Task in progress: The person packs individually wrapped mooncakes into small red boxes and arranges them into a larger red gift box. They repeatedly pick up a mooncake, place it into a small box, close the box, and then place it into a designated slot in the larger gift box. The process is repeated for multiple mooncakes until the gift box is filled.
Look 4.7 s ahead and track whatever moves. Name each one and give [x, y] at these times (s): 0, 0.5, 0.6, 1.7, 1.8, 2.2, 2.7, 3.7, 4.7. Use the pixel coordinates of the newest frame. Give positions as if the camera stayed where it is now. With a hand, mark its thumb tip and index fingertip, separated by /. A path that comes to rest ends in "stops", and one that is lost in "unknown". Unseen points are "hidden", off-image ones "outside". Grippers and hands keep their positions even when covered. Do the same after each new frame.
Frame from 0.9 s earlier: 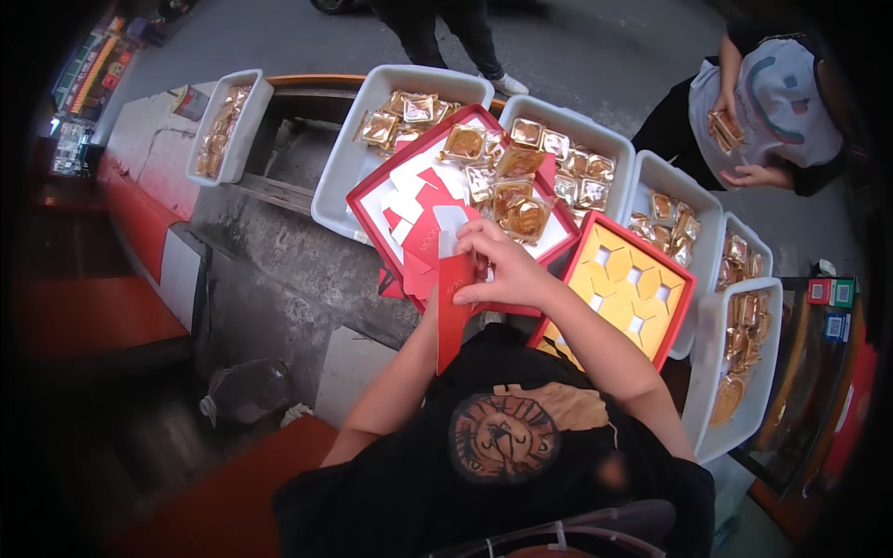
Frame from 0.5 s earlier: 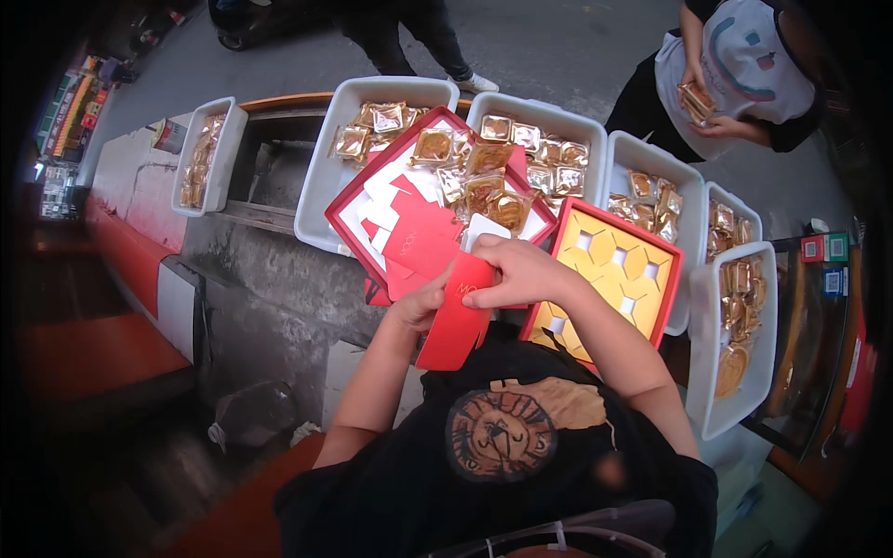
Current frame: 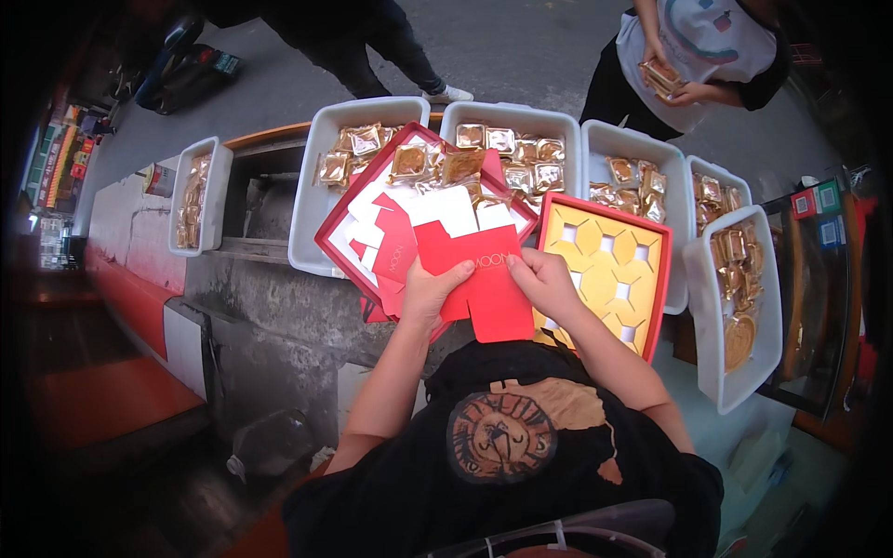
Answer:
small red mooncake box: [481, 276] [516, 299] [518, 301] [530, 321] [530, 318] [526, 320] [479, 307] [516, 342] [532, 356]
wrapped golden mooncake: [479, 214] [479, 214] [479, 214] [479, 214] [479, 214] [479, 214] [479, 214] [522, 287] [536, 342]
left hand: [470, 264]/[445, 233] [503, 307]/[482, 246] [505, 309]/[496, 259] [520, 296]/[503, 237] [526, 303]/[494, 219] [512, 293]/[507, 260] [452, 297]/[472, 280] [510, 362]/[473, 295] [515, 384]/[512, 328]
right hand: [505, 264]/[510, 276] [532, 306]/[534, 242] [535, 308]/[534, 257] [543, 277]/[544, 260] [548, 266]/[548, 254] [552, 285]/[544, 258] [518, 359]/[506, 346] [531, 305]/[542, 263] [558, 326]/[551, 311]

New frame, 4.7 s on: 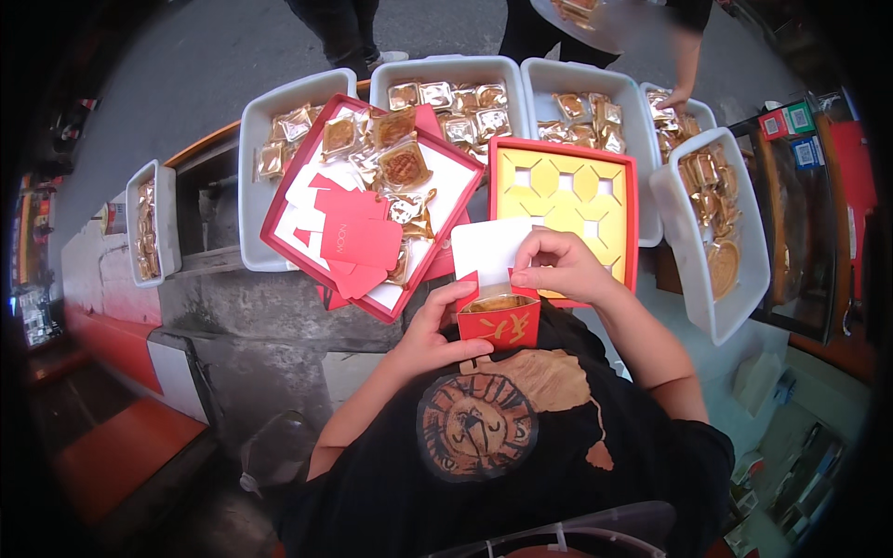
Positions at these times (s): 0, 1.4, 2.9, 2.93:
small red mooncake box: [498, 318] [492, 316] [638, 212] [639, 211]
left hand: [486, 351]/[470, 291] [465, 314]/[463, 295] [527, 185]/[519, 172] [526, 184]/[520, 171]
right hand: [520, 281]/[510, 265] [517, 298]/[509, 282] [627, 225]/[658, 204] [627, 225]/[658, 203]

